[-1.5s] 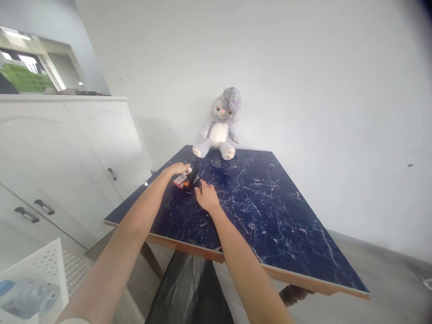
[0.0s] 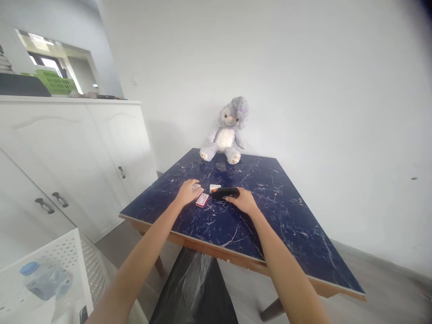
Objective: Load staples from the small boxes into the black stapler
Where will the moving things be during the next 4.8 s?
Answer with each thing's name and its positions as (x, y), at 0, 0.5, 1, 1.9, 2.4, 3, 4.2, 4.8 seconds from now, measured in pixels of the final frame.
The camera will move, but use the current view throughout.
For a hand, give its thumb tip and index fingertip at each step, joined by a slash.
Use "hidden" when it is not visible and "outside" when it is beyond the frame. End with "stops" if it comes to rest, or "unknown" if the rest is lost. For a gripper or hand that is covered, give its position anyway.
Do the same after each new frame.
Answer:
black stapler: (225, 193) (226, 195) (223, 193) (220, 193) (221, 194) (210, 199) stops
red and white staple box: (202, 200) (208, 210) (208, 209) (208, 209) (208, 209) (210, 213) hidden (210, 215)
red and white staple box: hidden (205, 199) (202, 202) (202, 202) (202, 202) (202, 202) hidden (214, 184)
red and white staple box: hidden hidden hidden (202, 190) hidden hidden (197, 198) (197, 198)
left hand: (200, 188)/(199, 183) (207, 197)/(209, 187) (206, 187)/(208, 183) (202, 187)/(208, 186) (199, 190)/(205, 190) (207, 191)/(212, 186) (197, 180)/(202, 182) (201, 183)/(205, 181)
right hand: (227, 198)/(232, 196) (230, 199)/(231, 196) (225, 198)/(229, 196) (228, 198)/(228, 192) (233, 196)/(227, 184) (217, 212)/(209, 209) (193, 211)/(196, 206) (219, 190)/(215, 185)

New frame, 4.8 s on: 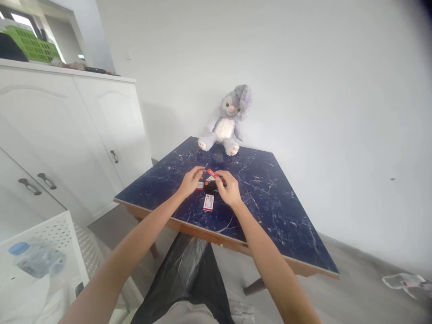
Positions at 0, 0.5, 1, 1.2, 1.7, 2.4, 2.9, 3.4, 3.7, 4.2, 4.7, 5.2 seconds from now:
red and white staple box: (214, 175) (211, 180) (203, 189) (205, 189) (212, 179) (208, 180) (206, 175) (202, 173) (204, 174) (204, 176) stops
left hand: (201, 173)/(204, 171) (206, 177)/(204, 178) (206, 180)/(209, 181) (209, 181)/(208, 178) (206, 177)/(207, 175) (204, 179)/(202, 175) (200, 172)/(201, 169) (201, 174)/(200, 168) (203, 177)/(202, 170) (203, 178)/(202, 171) (202, 175)/(201, 170) (197, 174)/(197, 167)
right hand: (218, 181)/(215, 176) (211, 185)/(212, 175) (207, 189)/(210, 175) (209, 189)/(209, 182) (214, 182)/(217, 172) (211, 187)/(214, 177) (214, 183)/(217, 175) (218, 182)/(218, 174) (217, 184)/(214, 178) (216, 184)/(214, 182) (212, 188)/(208, 187) (224, 176)/(224, 177)

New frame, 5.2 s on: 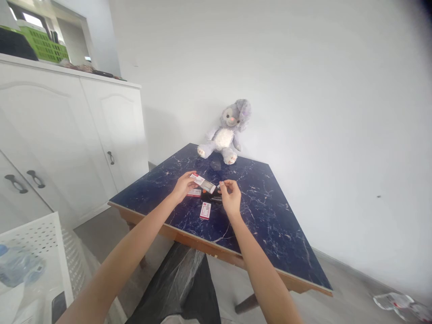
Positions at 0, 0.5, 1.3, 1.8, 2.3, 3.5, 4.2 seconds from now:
red and white staple box: (200, 181) (206, 182) (205, 182) (206, 185) stops
left hand: (196, 179)/(197, 172) (204, 185)/(202, 181) (202, 181)/(201, 178) (204, 184)/(203, 181) stops

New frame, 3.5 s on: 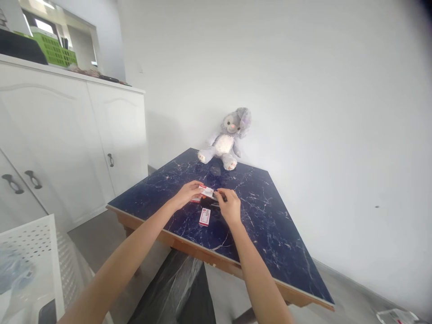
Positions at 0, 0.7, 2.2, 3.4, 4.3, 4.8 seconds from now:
black stapler: (211, 202) (211, 202) (211, 202) (219, 200) stops
red and white staple box: (207, 191) (208, 189) (197, 192) stops
left hand: (204, 189)/(203, 186) (205, 191)/(203, 187) (247, 235)/(249, 235) (205, 195)/(204, 196) (203, 193)/(202, 191) (202, 196)/(205, 195)
right hand: (218, 193)/(217, 191) (221, 192)/(217, 192) (216, 198)/(210, 201) (233, 199)/(232, 197) (236, 202)/(235, 201) (233, 206)/(229, 205)

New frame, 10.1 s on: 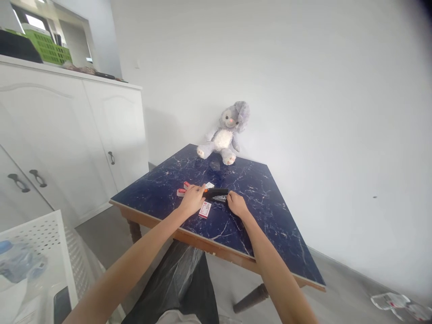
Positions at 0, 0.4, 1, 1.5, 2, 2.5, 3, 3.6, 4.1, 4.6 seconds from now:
red and white staple box: (181, 193) (181, 193) (181, 193) (181, 193) (181, 193) (189, 194) (188, 194) (193, 187) (208, 199) (217, 199)
left hand: (203, 197)/(205, 185) (203, 197)/(205, 185) (204, 197)/(206, 188) (208, 199)/(212, 192) (212, 201)/(213, 196) (191, 192)/(185, 183) (191, 195)/(184, 177) (200, 194)/(195, 181) (207, 209)/(213, 191) (204, 184)/(203, 180)
right hand: (229, 194)/(228, 199) (229, 194)/(228, 199) (229, 194)/(228, 198) (233, 192)/(229, 187) stops

